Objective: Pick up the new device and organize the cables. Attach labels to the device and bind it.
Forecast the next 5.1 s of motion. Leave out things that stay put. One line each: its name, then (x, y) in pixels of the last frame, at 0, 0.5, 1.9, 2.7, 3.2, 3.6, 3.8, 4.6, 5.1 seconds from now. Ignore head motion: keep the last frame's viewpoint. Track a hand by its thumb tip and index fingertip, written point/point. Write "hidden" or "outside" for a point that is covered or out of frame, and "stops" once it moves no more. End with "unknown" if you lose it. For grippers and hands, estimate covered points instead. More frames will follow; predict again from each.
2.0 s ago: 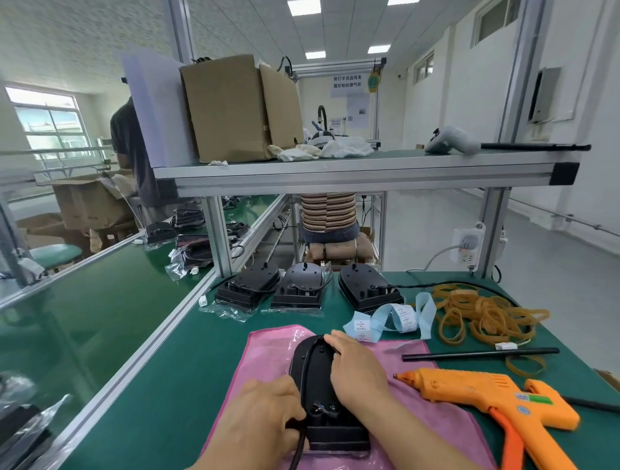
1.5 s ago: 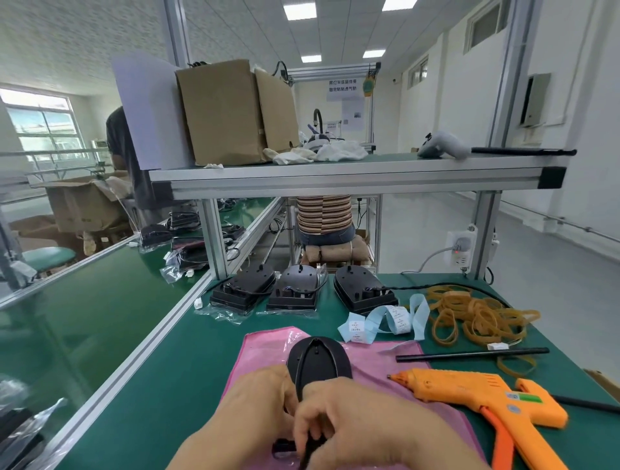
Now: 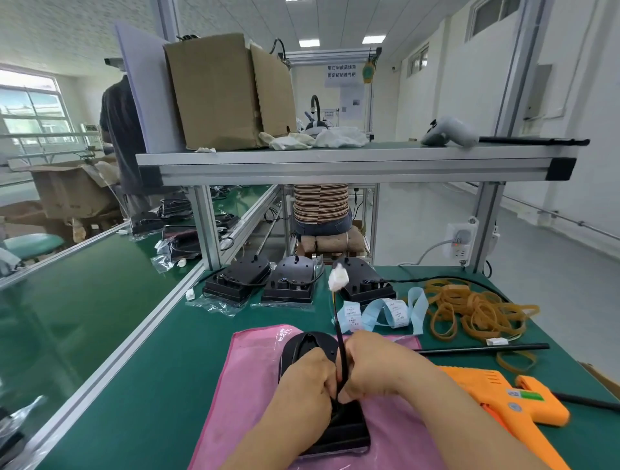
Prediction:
black and red tail light with cable: (323, 397) (324, 396) (321, 392) (325, 392) (328, 386) (328, 382) (328, 382) (323, 389) (323, 389)
tan rubber band: hidden hidden hidden hidden hidden hidden (440, 288) (324, 340) (327, 341)
left hand: (322, 373)/(337, 379) (319, 385)/(334, 370) (305, 351)/(309, 349) (309, 352)/(321, 331) (308, 349)/(323, 336) (311, 349)/(324, 336) (310, 347)/(319, 334) (297, 326)/(302, 323) (305, 313)/(308, 324)
right hand: (343, 400)/(338, 387) (332, 405)/(340, 393) (327, 340)/(325, 343) (321, 355)/(325, 343) (432, 300)/(427, 305) (465, 315)/(459, 324) (438, 284)/(435, 286) (322, 328)/(314, 330) (321, 333)/(323, 330)

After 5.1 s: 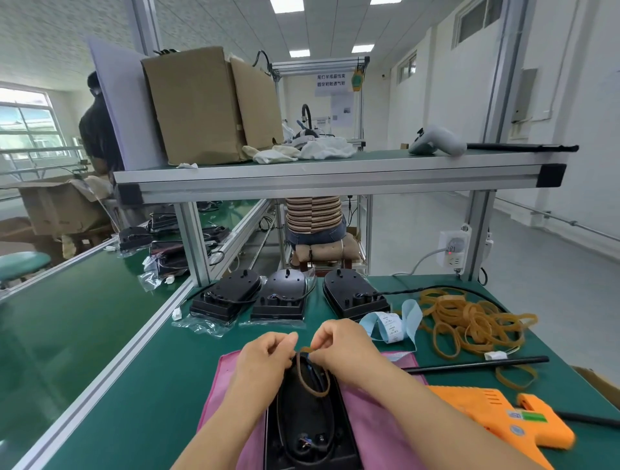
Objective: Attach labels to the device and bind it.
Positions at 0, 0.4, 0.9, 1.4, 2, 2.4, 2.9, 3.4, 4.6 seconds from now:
tan rubber band: (312, 373) (292, 386) (243, 412) stops
small white label: hidden hidden (346, 344) (344, 338) (354, 344) (332, 325) (311, 312) (308, 351) (307, 386)
light blue label backing strip: (390, 326) (390, 326) (371, 327) (385, 326) (404, 322) (389, 327) (389, 333) stops
left hand: (293, 335)/(297, 346) (296, 357)/(294, 370) (241, 390)/(228, 407) (325, 336)/(328, 330) (351, 329)/(352, 321) (333, 321)/(330, 321) (308, 323)/(304, 312) (305, 335)/(300, 345) (302, 378)/(288, 391)
right hand: (310, 355)/(312, 352) (304, 357)/(306, 357) (367, 327)/(365, 339) (347, 341)/(351, 340) (354, 328)/(356, 333) (368, 310)/(374, 323) (315, 318)/(336, 278) (320, 337)/(303, 314) (319, 370)/(311, 348)

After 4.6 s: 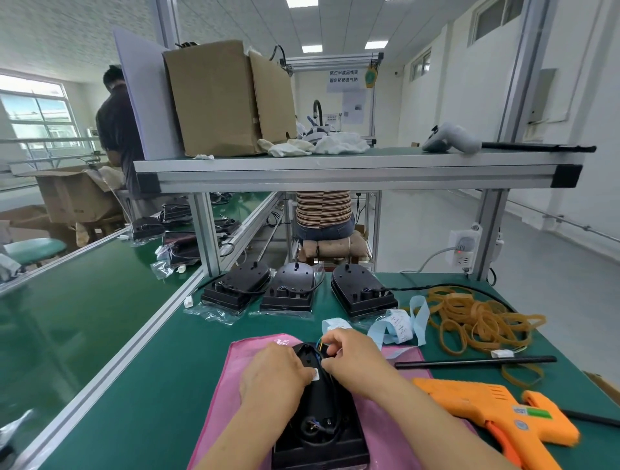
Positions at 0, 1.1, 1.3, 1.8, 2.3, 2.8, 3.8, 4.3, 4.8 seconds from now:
black and red tail light with cable: (320, 409) (322, 401) (324, 400) (330, 363) (336, 368) stops
tan rubber band: (258, 389) (258, 389) (258, 389) (258, 389) (256, 398) (279, 321) (267, 301) (292, 318) (323, 314)
small white label: (315, 374) (314, 374) (314, 373) (327, 341) (333, 352) stops
light blue label backing strip: (391, 326) (389, 307) (419, 309) stops
left hand: (310, 367)/(296, 378) (297, 346)/(290, 357) (297, 345)/(293, 353) (260, 296)/(266, 308) (252, 383)/(245, 385) (275, 299)/(271, 302) (260, 283)/(290, 292) (311, 338)/(306, 290) (334, 339)/(329, 285)
right hand: (327, 359)/(319, 339) (348, 316)/(390, 296) (331, 322)/(349, 355) (329, 329)/(330, 296) (330, 330)/(326, 292) (331, 330)/(328, 302) (330, 330)/(328, 302) (330, 330)/(327, 302) (350, 307)/(343, 279)

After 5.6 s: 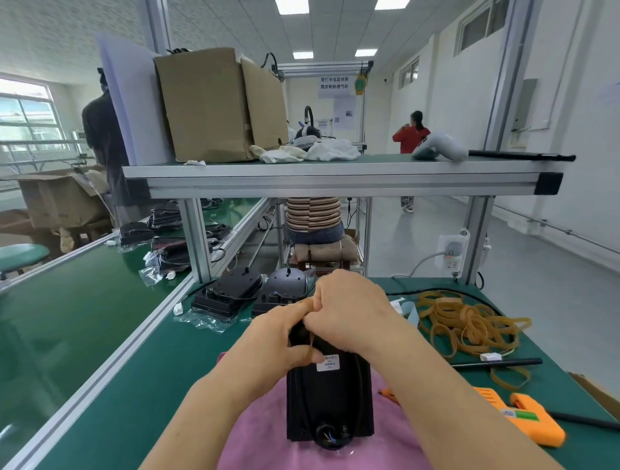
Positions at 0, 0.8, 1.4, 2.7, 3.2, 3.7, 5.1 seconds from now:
black and red tail light with cable: (329, 383) (330, 383) (331, 384) (329, 376) (308, 377) (295, 348) (321, 409)
tan rubber band: (312, 334) (345, 331) (346, 351) (328, 342) (303, 325) hidden (341, 451)
small white label: (328, 363) (330, 366) (329, 364) (327, 357) (301, 339) hidden hidden
left hand: (321, 356)/(337, 302) (326, 348)/(338, 293) (325, 347)/(334, 293) (294, 334)/(315, 317) (282, 324)/(294, 343) (278, 380)/(294, 387) (260, 331)/(270, 345)
right hand: (312, 315)/(322, 315) (372, 300)/(361, 291) (376, 331)/(368, 334) (382, 332)/(349, 313) (383, 316)/(365, 279) (307, 355)/(304, 323) (440, 347)/(435, 350)

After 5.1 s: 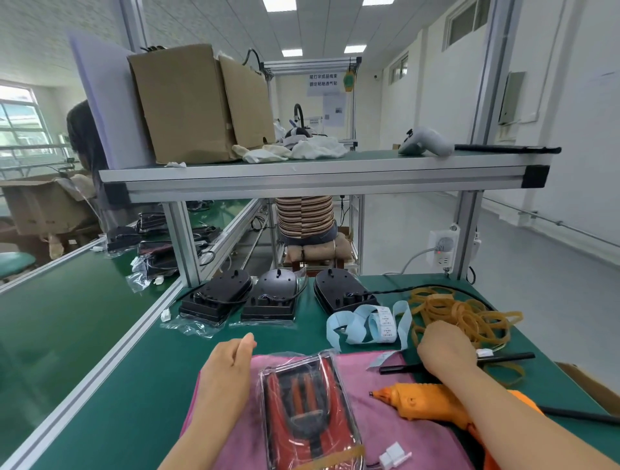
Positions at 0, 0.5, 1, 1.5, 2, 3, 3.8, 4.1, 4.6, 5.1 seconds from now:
black and red tail light with cable: (308, 415) (308, 415) (308, 415) (308, 415) (308, 415) (303, 394) (308, 402) (311, 405) (307, 409) (306, 404)
tan rubber band: (329, 458) (329, 458) (329, 458) (329, 458) (329, 458) (317, 458) (323, 466) stops
tan rubber band: hidden (409, 337) (400, 316) (332, 312) (253, 336) (236, 347) (274, 348) (276, 335) (280, 334) (309, 333)
left hand: (247, 337)/(257, 350) (247, 331)/(262, 339) (284, 316)/(294, 323) (332, 318)/(340, 327) (243, 317)/(261, 315) (261, 341)/(279, 315) (296, 365)/(298, 322) (290, 366)/(295, 320) (301, 355)/(301, 326) (292, 358)/(300, 328)
right hand: (432, 345)/(427, 348) (418, 335)/(417, 334) (401, 323)/(400, 313) (333, 330)/(339, 332) (399, 343)/(400, 332) (307, 341)/(313, 321) (286, 311)/(304, 286) (266, 344)/(289, 355) (274, 347)/(283, 347) (330, 308)/(316, 274)

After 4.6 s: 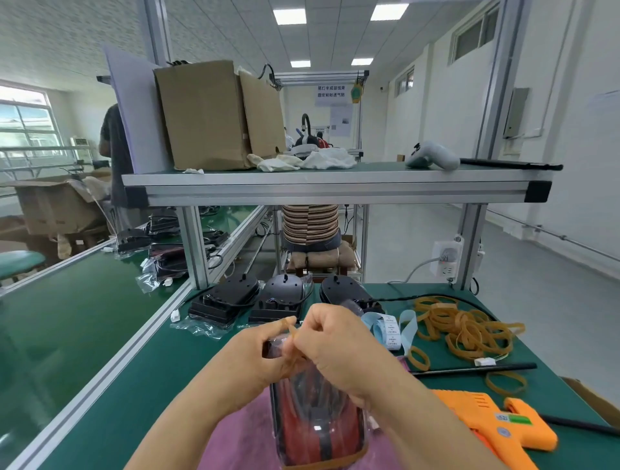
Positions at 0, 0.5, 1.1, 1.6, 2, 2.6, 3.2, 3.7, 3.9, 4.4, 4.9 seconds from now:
black and red tail light with cable: (318, 405) (316, 400) (338, 404) (335, 408) (328, 406) (306, 385) (306, 360) (307, 388) stops
tan rubber band: (329, 462) (332, 460) hidden hidden hidden (314, 443) (305, 380) (301, 348) stops
tan rubber band: (293, 334) (319, 334) (357, 356) (354, 383) (344, 383) (315, 371) (314, 383) (314, 390) (320, 390) stops
left hand: (312, 354)/(311, 327) (303, 358)/(311, 329) (332, 365)/(343, 332) (325, 371)/(341, 337) (314, 387)/(309, 347) (290, 371)/(297, 321) (290, 372)/(295, 327) (297, 438)/(304, 400) (297, 434)/(304, 397) (292, 416)/(300, 390) (289, 417)/(299, 389)
right hand: (287, 346)/(296, 345) (340, 311)/(327, 278) (394, 331)/(380, 321) (375, 365)/(367, 358) (358, 375)/(371, 377) (329, 364)/(314, 353) (309, 370)/(312, 334) (338, 410)/(310, 380) (374, 408)/(356, 393) (472, 416)/(495, 383) (482, 446)/(504, 452)

